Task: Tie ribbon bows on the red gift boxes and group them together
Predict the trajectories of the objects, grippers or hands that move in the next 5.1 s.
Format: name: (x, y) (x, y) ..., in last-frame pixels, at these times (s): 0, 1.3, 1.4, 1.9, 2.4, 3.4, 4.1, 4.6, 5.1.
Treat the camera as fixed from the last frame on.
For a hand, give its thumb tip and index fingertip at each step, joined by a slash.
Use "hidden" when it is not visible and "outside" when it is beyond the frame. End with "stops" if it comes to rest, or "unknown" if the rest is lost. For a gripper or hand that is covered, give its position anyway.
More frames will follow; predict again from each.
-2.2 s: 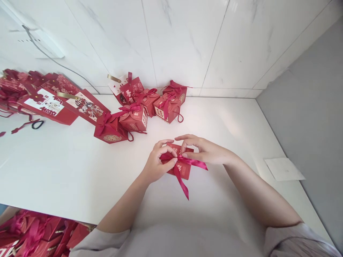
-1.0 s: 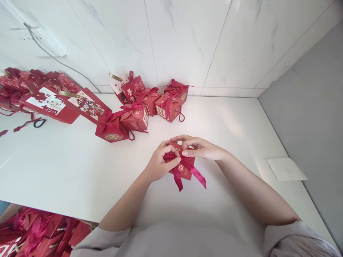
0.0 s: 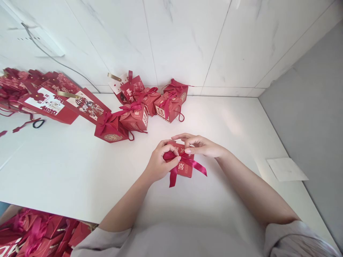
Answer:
left hand: (179, 157)/(178, 157) (172, 159)/(169, 158) (173, 160)/(168, 161) (172, 160)/(174, 158) (177, 163)/(174, 168) (168, 152)/(164, 160) (169, 149)/(165, 162) (172, 151)/(168, 160) (169, 151)/(164, 157)

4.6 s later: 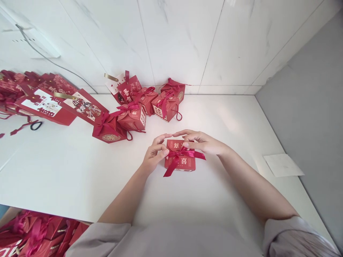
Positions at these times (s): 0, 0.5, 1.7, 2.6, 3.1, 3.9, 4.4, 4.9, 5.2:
red gift box with ribbon bow: (180, 154) (177, 154) (172, 150) (172, 148) (175, 148) (174, 150) (175, 150) stops
left hand: (169, 150)/(166, 159) (167, 150)/(161, 156) (163, 144)/(156, 154) (168, 145)/(160, 153) (167, 150)/(160, 142) (171, 155)/(166, 156) (165, 152)/(164, 159) (166, 153)/(164, 162) (168, 162)/(164, 164)
right hand: (184, 144)/(188, 152) (183, 146)/(186, 153) (190, 134)/(192, 135) (191, 150)/(195, 149) (197, 131)/(192, 132) (180, 146)/(180, 148) (178, 141)/(176, 149) (178, 139)/(183, 150) (181, 137)/(185, 148)

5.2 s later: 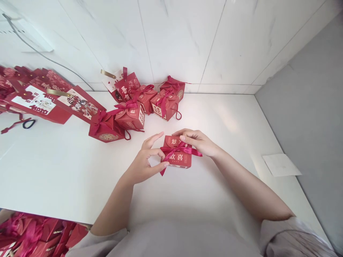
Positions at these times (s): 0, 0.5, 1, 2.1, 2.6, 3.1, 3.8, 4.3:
red gift box with ribbon bow: (177, 151) (179, 151) (179, 151) (179, 155) (174, 153) (169, 147) stops
left hand: (168, 163)/(163, 165) (165, 159)/(161, 167) (168, 169)/(163, 173) (166, 158)/(166, 154) (161, 155)/(164, 153) (155, 149)/(156, 143) (150, 151)/(153, 149) (160, 159)/(159, 156)
right hand: (181, 137)/(185, 148) (183, 138)/(189, 146) (182, 136)/(188, 145) (181, 149)/(177, 147) (169, 169)/(164, 163) (168, 170)/(164, 171) (168, 170)/(167, 169) (171, 171)/(163, 169)

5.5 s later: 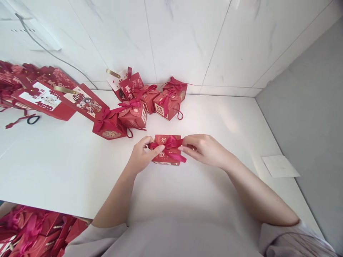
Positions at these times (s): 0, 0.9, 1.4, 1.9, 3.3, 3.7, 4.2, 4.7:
red gift box with ribbon bow: (167, 150) (169, 150) (169, 151) (170, 151) (173, 153) stops
left hand: (163, 146)/(155, 150) (166, 147)/(152, 153) (167, 147)/(153, 153) (168, 147)/(153, 153) (173, 155)/(162, 151) (173, 156)/(165, 151) (173, 155)/(164, 152) (163, 142)/(161, 152)
right hand: (181, 149)/(187, 151) (198, 152)/(194, 152) (187, 150)/(191, 151) (185, 173)/(192, 183) (178, 146)/(182, 153) (179, 146)/(186, 153) (179, 145)/(185, 152) (175, 164)/(187, 157)

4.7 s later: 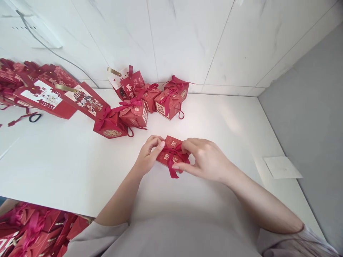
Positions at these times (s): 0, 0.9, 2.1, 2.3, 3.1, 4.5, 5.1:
left hand: (163, 142)/(161, 152) (163, 142)/(164, 150) (164, 140)/(171, 148) (163, 140)/(172, 147) (163, 138)/(171, 142) (163, 139)/(172, 145) (164, 140)/(173, 146)
right hand: (176, 164)/(188, 157) (187, 151)/(189, 157) (184, 154)/(188, 156) (186, 152)/(188, 154) (187, 146)/(182, 149) (192, 146)/(192, 156) (191, 147)/(187, 149)

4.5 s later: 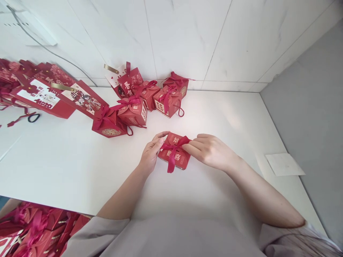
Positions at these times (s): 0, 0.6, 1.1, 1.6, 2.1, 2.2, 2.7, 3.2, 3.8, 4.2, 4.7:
left hand: (163, 138)/(172, 143) (164, 139)/(173, 145) (169, 144)/(164, 153) (166, 142)/(164, 155) (172, 150)/(165, 154) (172, 151)/(166, 153) (168, 145)/(162, 155) (177, 148)/(175, 147) (177, 151)/(176, 151) (175, 157)/(173, 143) (163, 158)/(156, 168)
right hand: (192, 144)/(192, 154) (191, 146)/(187, 148) (191, 136)/(184, 136) (185, 144)/(188, 151) (186, 144)/(189, 152) (185, 143)/(189, 152) (185, 142)/(186, 151) (183, 143)/(188, 153) (181, 138)/(187, 148) (186, 130)/(188, 145) (190, 130)/(187, 143)

